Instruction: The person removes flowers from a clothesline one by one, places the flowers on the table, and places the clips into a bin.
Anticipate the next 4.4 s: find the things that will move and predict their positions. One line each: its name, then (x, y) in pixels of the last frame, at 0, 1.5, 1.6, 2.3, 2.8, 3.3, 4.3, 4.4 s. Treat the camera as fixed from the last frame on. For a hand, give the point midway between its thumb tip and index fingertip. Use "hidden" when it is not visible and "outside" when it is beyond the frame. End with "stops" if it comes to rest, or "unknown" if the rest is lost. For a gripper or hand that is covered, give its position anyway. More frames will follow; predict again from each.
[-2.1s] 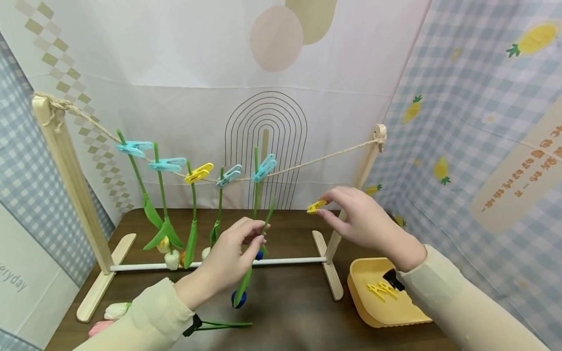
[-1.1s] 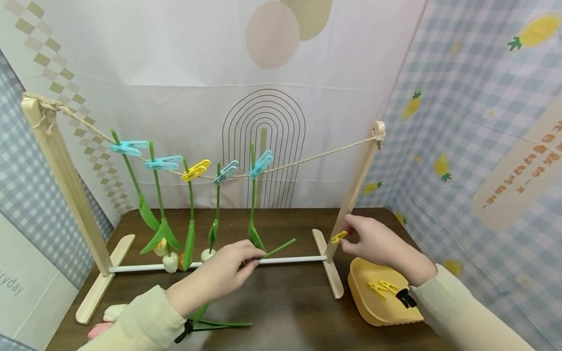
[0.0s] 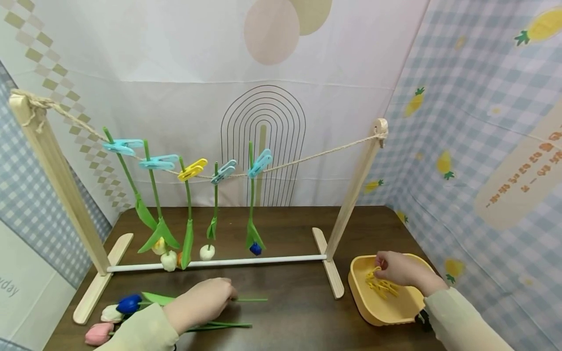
blue tulip: (162, 300) (160, 313) (161, 313) (121, 312) stops
left hand: (233, 302) (230, 318) (231, 319) (238, 311) (255, 286) (257, 254) (259, 216) (259, 213)
right hand: (378, 273) (378, 281) (378, 280) (363, 273) (335, 259) (311, 225) (271, 175) (267, 168)

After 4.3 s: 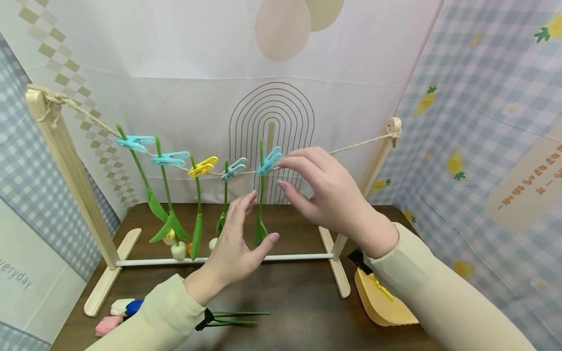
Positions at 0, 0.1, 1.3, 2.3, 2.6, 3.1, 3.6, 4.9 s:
blue tulip: (261, 203) (261, 203) (262, 219) (253, 235) (253, 237) (253, 241) (245, 249) (234, 261)
light blue clothespin: (270, 162) (270, 162) (272, 185) (275, 187) (279, 198) (290, 207) (297, 213) (327, 236)
left hand: (269, 215) (269, 212) (268, 218) (258, 235) (259, 237) (259, 240) (254, 246) (251, 257)
right hand: (283, 173) (279, 167) (278, 183) (283, 189) (282, 199) (293, 207) (300, 213) (328, 236)

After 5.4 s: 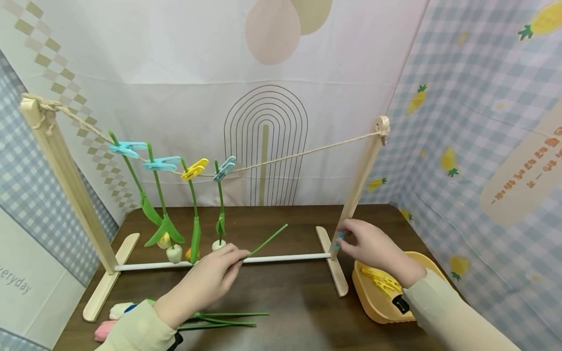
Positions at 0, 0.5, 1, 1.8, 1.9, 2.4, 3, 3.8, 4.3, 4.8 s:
blue tulip: (228, 265) (225, 268) (206, 284) (199, 296) (199, 295) (197, 296) (196, 294) (196, 290) (199, 295) (199, 295)
light blue clothespin: (338, 241) (360, 247) (377, 247) (375, 267) (375, 267) (374, 267) (367, 285) stops
left hand: (249, 259) (248, 262) (236, 280) (228, 299) (227, 300) (228, 301) (230, 300) (231, 297) (243, 279) (231, 238)
right hand: (338, 238) (360, 246) (378, 250) (381, 267) (382, 267) (384, 270) (382, 265) (369, 248) (346, 244) (300, 216)

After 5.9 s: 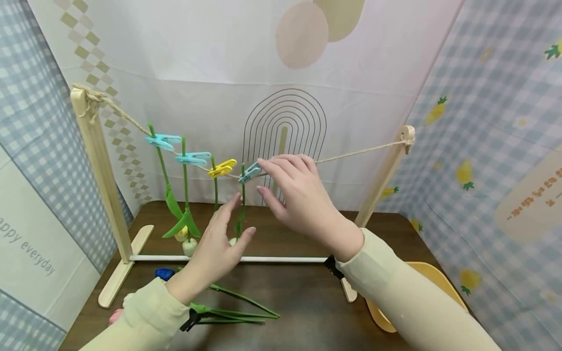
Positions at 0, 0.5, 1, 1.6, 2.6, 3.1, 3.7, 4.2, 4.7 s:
white tulip: (242, 210) (243, 222) (243, 227) (241, 237) (238, 241) (239, 247) (236, 249) (235, 256) (225, 270)
grey-blue clothespin: (250, 173) (251, 185) (251, 190) (263, 183) (302, 215) (330, 230) (345, 244) (364, 257) (383, 265)
left hand: (249, 211) (251, 214) (252, 221) (250, 229) (248, 232) (250, 238) (254, 240) (258, 251) (256, 266)
right hand: (262, 174) (261, 183) (256, 180) (271, 180) (306, 215) (333, 231) (349, 245) (368, 252) (384, 259)

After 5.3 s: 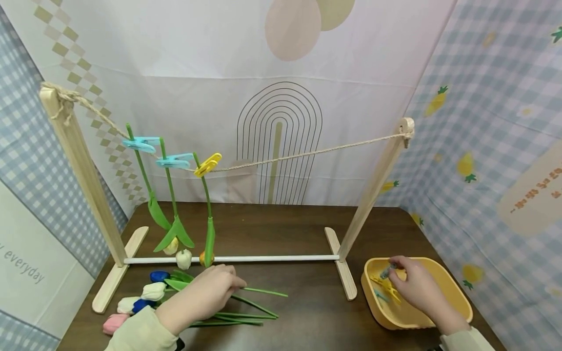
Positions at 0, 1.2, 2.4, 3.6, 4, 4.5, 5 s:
white tulip: (211, 286) (206, 298) (201, 305) stops
left hand: (244, 287) (235, 301) (247, 273) (211, 209) (221, 206) (221, 203) (222, 212)
right hand: (388, 265) (393, 276) (356, 265) (272, 195) (240, 173) (213, 158) (206, 171)

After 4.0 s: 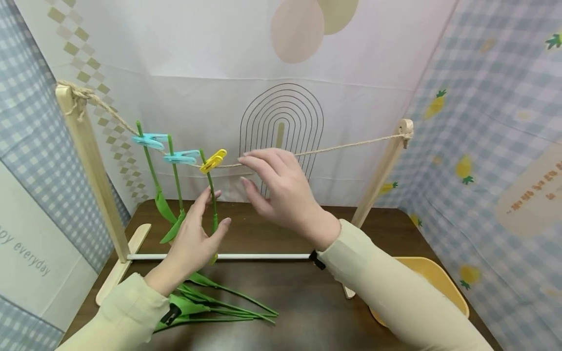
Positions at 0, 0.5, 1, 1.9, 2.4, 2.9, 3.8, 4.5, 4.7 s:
orange tulip: (215, 211) (215, 211) (222, 218) (215, 226) (218, 235) (217, 240) (217, 245) (219, 254) (220, 258)
yellow clothespin: (213, 161) (208, 161) (208, 169) (205, 173) (219, 177) (236, 197) (284, 219) (318, 241) (329, 244)
left hand: (225, 203) (225, 200) (226, 209) (225, 219) (226, 228) (225, 232) (230, 236) (236, 246) (237, 248)
right hand: (246, 170) (219, 155) (212, 167) (216, 177) (230, 181) (243, 202) (288, 221) (322, 240) (333, 244)

